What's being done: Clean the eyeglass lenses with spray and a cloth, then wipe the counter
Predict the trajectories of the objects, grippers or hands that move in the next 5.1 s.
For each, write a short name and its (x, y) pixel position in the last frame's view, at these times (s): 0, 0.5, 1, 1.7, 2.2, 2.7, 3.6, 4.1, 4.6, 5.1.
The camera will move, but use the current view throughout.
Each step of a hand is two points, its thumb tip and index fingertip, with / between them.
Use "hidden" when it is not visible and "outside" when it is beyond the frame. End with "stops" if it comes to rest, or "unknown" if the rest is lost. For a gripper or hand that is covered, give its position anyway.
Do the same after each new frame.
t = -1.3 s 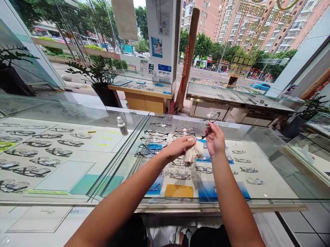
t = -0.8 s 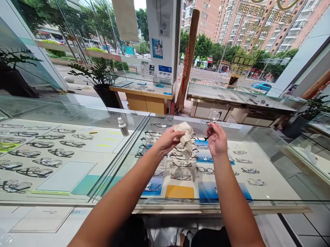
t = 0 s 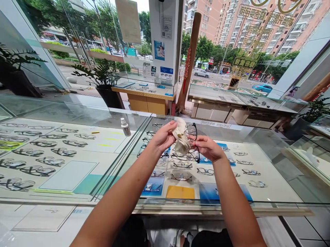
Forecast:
black-framed eyeglasses: (192, 139) (202, 133) (201, 132) (210, 129) (202, 132) (199, 132) (202, 131) (200, 132) (198, 132) (196, 134)
beige cleaning cloth: (181, 136) (192, 137) (191, 129) (187, 138) (193, 143) (190, 144) (196, 140) (195, 141) (192, 140) (190, 140)
left hand: (178, 124)/(175, 124) (183, 130)/(180, 127) (190, 135)/(192, 133) (186, 130)/(186, 136) (185, 142)/(191, 141) (194, 141)/(189, 143) (200, 137)/(199, 138) (198, 137)/(200, 138) (195, 134)/(196, 138) (191, 129)/(192, 138)
right hand: (195, 144)/(195, 144) (203, 131)/(202, 132) (204, 129)/(203, 130) (212, 128)/(210, 130) (203, 130)/(201, 131) (200, 131)/(198, 133) (199, 130)/(198, 130) (197, 131)/(197, 132) stops

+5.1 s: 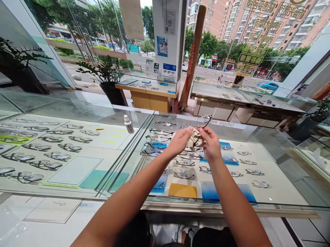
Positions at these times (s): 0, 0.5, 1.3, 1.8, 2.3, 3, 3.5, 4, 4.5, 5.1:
black-framed eyeglasses: (200, 133) (194, 133) (190, 137) (190, 136) (193, 134) (194, 133) (191, 132) (200, 129) (199, 130) (186, 132)
beige cleaning cloth: (194, 139) (189, 131) (188, 133) (189, 131) (189, 131) (191, 130) (187, 129) (144, 140) (107, 150) (101, 148)
left hand: (195, 128)/(196, 137) (189, 124)/(193, 130) (187, 125)/(191, 131) (190, 124)/(190, 132) (193, 134)/(194, 130) (194, 132)/(195, 129) (184, 119)/(187, 124) unknown
right hand: (200, 130)/(200, 130) (195, 134)/(194, 138) (189, 139)/(188, 142) (186, 140)/(185, 143) (192, 137)/(190, 138) (194, 135)/(192, 138) (193, 135)/(192, 139) (202, 132)/(197, 133) (204, 133)/(202, 138) (195, 134)/(196, 142)

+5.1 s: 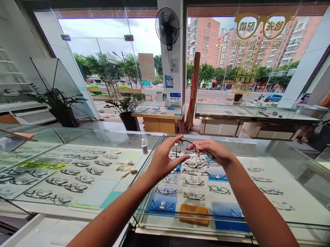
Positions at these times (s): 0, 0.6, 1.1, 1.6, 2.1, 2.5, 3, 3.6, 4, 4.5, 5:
black-framed eyeglasses: (190, 147) (193, 118) (195, 115) (198, 114) (198, 115) (197, 115) (198, 115) (199, 115) (197, 115) (195, 116) (194, 115)
left hand: (188, 157)/(184, 136) (186, 125)/(179, 111) (190, 121)/(178, 105) (192, 120)/(182, 109) stops
right hand: (196, 148)/(198, 154) (215, 120)/(216, 112) (204, 121)/(214, 108) (206, 120)/(215, 108) (206, 120)/(215, 107) (206, 120)/(214, 108) (207, 120)/(214, 108) (207, 120)/(215, 107) (206, 120)/(215, 107) (206, 121)/(212, 109) (206, 121)/(211, 109)

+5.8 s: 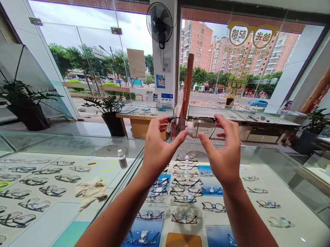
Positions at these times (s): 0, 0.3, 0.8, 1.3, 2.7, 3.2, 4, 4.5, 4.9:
black-framed eyeglasses: (192, 126) (190, 126) (191, 125) (191, 127) (186, 138) (190, 128) (175, 135) (165, 155) (166, 155)
left hand: (187, 132)/(172, 118) (185, 130)/(169, 116) (184, 133)/(165, 115) (185, 132)/(170, 114) (189, 150)/(186, 125) (192, 137)/(189, 141) (174, 137)/(172, 138) (159, 156)/(162, 155) (159, 158)/(160, 157)
right hand: (203, 132)/(213, 115) (202, 134)/(215, 112) (218, 124)/(214, 119) (215, 125)/(210, 123) (194, 145)/(195, 147) (197, 135)/(195, 136) (196, 138)/(192, 138) (195, 135)/(195, 145) (192, 137)/(207, 154)

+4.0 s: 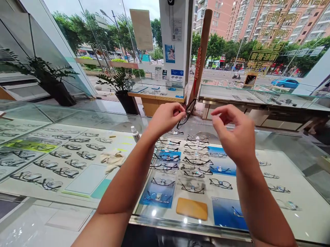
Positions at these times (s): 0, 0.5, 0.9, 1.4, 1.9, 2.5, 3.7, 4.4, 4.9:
black-framed eyeglasses: (187, 113) (175, 134) (176, 133) (172, 137) stops
thin-rimmed eyeglasses with dark temples: hidden hidden hidden hidden hidden (200, 105) (205, 110) (209, 105) (214, 108)
left hand: (185, 115)/(184, 117) (170, 134)/(172, 134) (169, 136)/(171, 135) (172, 134)/(173, 134) (173, 133)/(174, 133) (197, 112)/(200, 107) (203, 113)/(199, 116) (197, 111)/(193, 116) (203, 114)/(199, 117)
right hand: (215, 117)/(210, 117) (215, 113)/(212, 125) (213, 114)/(228, 137) (215, 114)/(231, 141) (220, 110)/(231, 135) (205, 114)/(208, 121) (216, 114)/(215, 118) (224, 107)/(230, 108) (212, 113)/(214, 113)

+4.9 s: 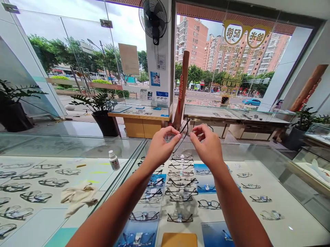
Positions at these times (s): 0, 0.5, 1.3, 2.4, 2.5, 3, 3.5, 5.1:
thin-rimmed eyeglasses with dark temples: (192, 129) (192, 129) (183, 112) (205, 150) (209, 150) (199, 142) (183, 161) (191, 157)
small white spray bottle: (114, 161) (114, 161) hidden (110, 160) (113, 162) (155, 152) (160, 171) hidden
left hand: (183, 135)/(180, 138) (182, 135)/(180, 138) (172, 124)/(168, 124) (123, 158)/(107, 152) (122, 162)/(111, 155) (160, 152)/(160, 149) (161, 154)/(166, 171) unknown
right hand: (190, 133)/(192, 133) (191, 133)/(191, 136) (200, 128)/(200, 126) (191, 156)/(188, 155) (195, 155)/(191, 155) (193, 157)/(189, 157) (178, 169)/(176, 175) (192, 158)/(188, 162)

